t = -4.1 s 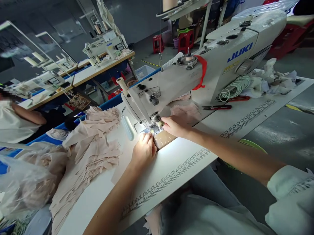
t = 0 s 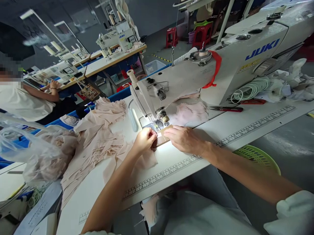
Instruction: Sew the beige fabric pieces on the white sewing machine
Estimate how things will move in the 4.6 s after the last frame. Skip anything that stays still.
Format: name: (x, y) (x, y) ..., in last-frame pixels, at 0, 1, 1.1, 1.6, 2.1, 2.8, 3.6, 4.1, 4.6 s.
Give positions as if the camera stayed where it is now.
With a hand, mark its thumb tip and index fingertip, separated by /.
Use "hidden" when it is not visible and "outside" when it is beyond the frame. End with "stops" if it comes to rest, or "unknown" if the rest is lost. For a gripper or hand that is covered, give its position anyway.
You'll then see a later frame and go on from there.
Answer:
beige fabric piece: (147, 159) (130, 156) (129, 155) (130, 153) (130, 152) (145, 149) (160, 213) (161, 209) hidden
beige fabric piece: (114, 166) (112, 172) (113, 171) (112, 168) (112, 166) (116, 154) outside hidden hidden
left hand: (155, 135)/(154, 137) (157, 145)/(162, 137) (156, 142)/(159, 136) (157, 138)/(160, 134) (157, 138)/(160, 134) (142, 129)/(142, 126) (136, 228)/outside (151, 214)/(154, 208) (185, 127)/(187, 121)
right hand: (172, 138)/(166, 140) (170, 134)/(163, 134) (173, 130)/(167, 129) (175, 131)/(167, 131) (164, 119)/(166, 124) (162, 131)/(162, 132) unknown

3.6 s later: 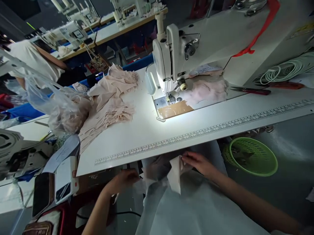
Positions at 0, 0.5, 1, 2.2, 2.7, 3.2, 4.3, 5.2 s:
small pale pink fabric piece: hidden hidden (201, 89) (166, 113) stops
beige fabric piece: hidden hidden hidden (118, 109) (119, 110) (117, 104) (142, 112) (140, 113)
left hand: (139, 178)/(136, 183) (151, 173)/(154, 170) (199, 102)/(203, 96) (126, 101)/(127, 101) (127, 102)/(127, 104) (120, 96)/(121, 97) (167, 108)/(162, 110) (165, 105)/(166, 107)

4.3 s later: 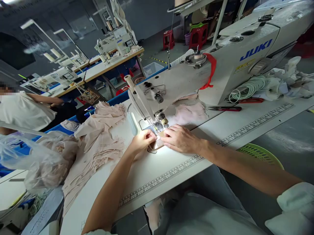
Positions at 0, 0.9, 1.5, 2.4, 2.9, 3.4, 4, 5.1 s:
small pale pink fabric piece: (158, 141) (157, 142) (160, 138) (157, 134) (155, 134) (157, 144) (159, 142) (158, 141)
beige fabric piece: (132, 148) (129, 150) (124, 161) (125, 158) (124, 160) (145, 168) (165, 156) (166, 154)
beige fabric piece: hidden hidden hidden hidden hidden hidden (123, 170) (117, 166)
left hand: (156, 137)/(152, 140) (153, 135)/(155, 137) (156, 143)/(160, 135) (157, 141)/(161, 132) (155, 137)/(158, 132) (151, 147)/(151, 151) (128, 154)/(126, 158) (115, 141)/(118, 140)
right hand: (163, 142)/(166, 142) (163, 142)/(164, 141) (168, 129)/(166, 130) (163, 119)/(166, 125) (165, 122)/(168, 127) unknown

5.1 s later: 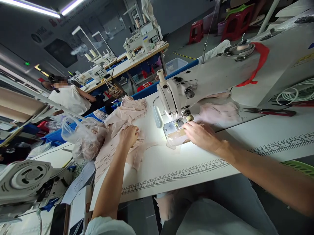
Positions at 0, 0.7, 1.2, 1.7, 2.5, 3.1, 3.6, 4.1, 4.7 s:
beige fabric piece: (185, 151) (170, 158) (158, 163) (165, 156) (164, 154) (151, 151) (149, 149) stops
beige fabric piece: (136, 154) (144, 168) (134, 157) stops
left hand: (136, 132)/(139, 131) (157, 144)/(156, 149) (171, 136)/(167, 140) (177, 133)/(174, 135) (176, 133)/(174, 134) (178, 144)/(182, 137) (177, 137)/(181, 131) (177, 137)/(181, 132) (176, 134)/(180, 129)

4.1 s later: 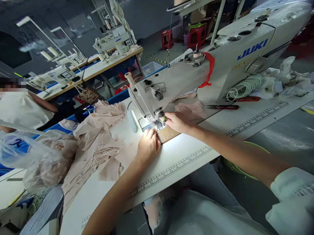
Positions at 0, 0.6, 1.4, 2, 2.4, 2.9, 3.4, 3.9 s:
beige fabric piece: (130, 155) (128, 155) (158, 185) (160, 200) hidden hidden hidden hidden
beige fabric piece: (111, 169) (111, 169) (110, 186) (150, 213) hidden hidden hidden hidden
small pale pink fabric piece: hidden hidden hidden hidden hidden (181, 111) (167, 127) (156, 139)
left hand: (157, 138)/(160, 133) (156, 136)/(159, 130) (128, 184)/(121, 196) (149, 213)/(145, 214) outside/(189, 222) (179, 115)/(179, 114) (171, 127)/(173, 130) (118, 138)/(118, 138)
right hand: (163, 118)/(164, 123) (163, 119)/(167, 125) (173, 201)/(174, 207) (181, 178)/(184, 182) (197, 142)/(194, 144) (190, 114)/(189, 115) (190, 116)/(191, 117) (191, 114)/(190, 113)

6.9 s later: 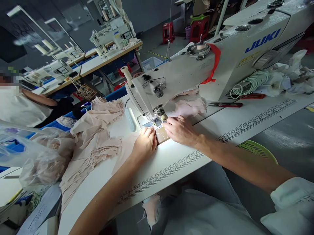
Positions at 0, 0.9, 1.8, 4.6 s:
small pale pink fabric piece: (158, 134) (155, 130) (151, 138) (152, 141)
beige fabric piece: (126, 153) (125, 154) (130, 171) (162, 154)
left hand: (155, 136)/(159, 130) (156, 135)/(159, 130) (143, 140)/(142, 146) (134, 141)/(132, 145)
right hand: (167, 126)/(167, 129) (164, 118)/(164, 121) (149, 144)/(155, 137) (160, 144)/(155, 142)

